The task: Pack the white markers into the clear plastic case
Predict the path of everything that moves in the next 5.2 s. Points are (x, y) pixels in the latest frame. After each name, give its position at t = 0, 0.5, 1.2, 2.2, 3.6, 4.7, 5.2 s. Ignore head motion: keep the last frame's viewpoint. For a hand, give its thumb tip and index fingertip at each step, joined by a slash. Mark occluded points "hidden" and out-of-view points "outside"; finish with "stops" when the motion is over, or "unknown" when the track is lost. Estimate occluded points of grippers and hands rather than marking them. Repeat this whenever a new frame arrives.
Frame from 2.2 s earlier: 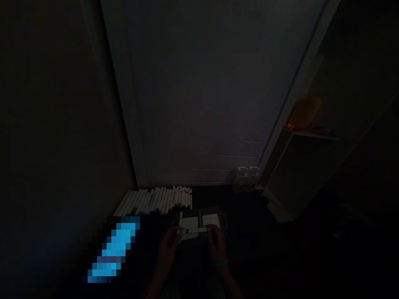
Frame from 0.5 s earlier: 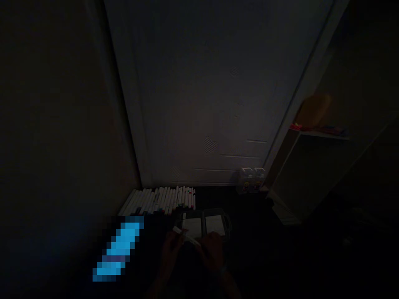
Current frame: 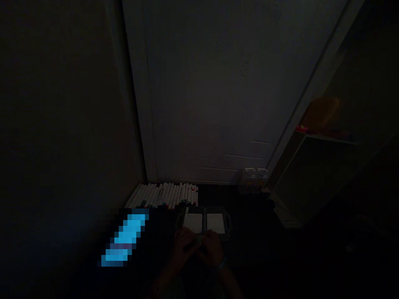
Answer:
white marker with green band: (194, 238) (194, 236) (189, 234) (193, 236) (198, 240) (198, 229) (194, 231)
left hand: (201, 244)/(201, 241) (198, 242)/(197, 240) (187, 230)/(181, 216) (187, 229)/(188, 220) (194, 237)/(198, 226) (192, 239)/(195, 232) (189, 240)/(193, 232)
right hand: (197, 250)/(195, 240) (196, 249)/(195, 240) (199, 245)/(195, 237) (200, 249)/(197, 240) (200, 247)/(196, 237) (202, 228)/(197, 229) (196, 234)/(193, 231)

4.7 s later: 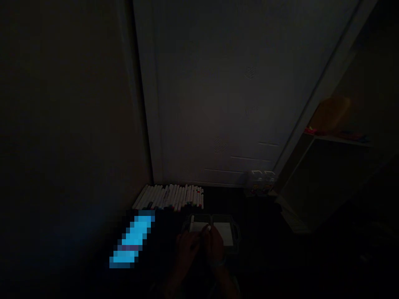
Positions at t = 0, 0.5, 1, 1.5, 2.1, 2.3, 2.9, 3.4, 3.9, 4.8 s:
left hand: (198, 242)/(201, 235) (195, 243)/(199, 235) (194, 243)/(198, 234) (195, 238)/(198, 231) (197, 237)/(197, 232) (196, 235)/(196, 227) (190, 231)/(192, 227) stops
right hand: (208, 232)/(204, 232) (203, 238)/(199, 234) (201, 240)/(197, 236) (206, 238)/(202, 233) (217, 235)/(215, 232) stops

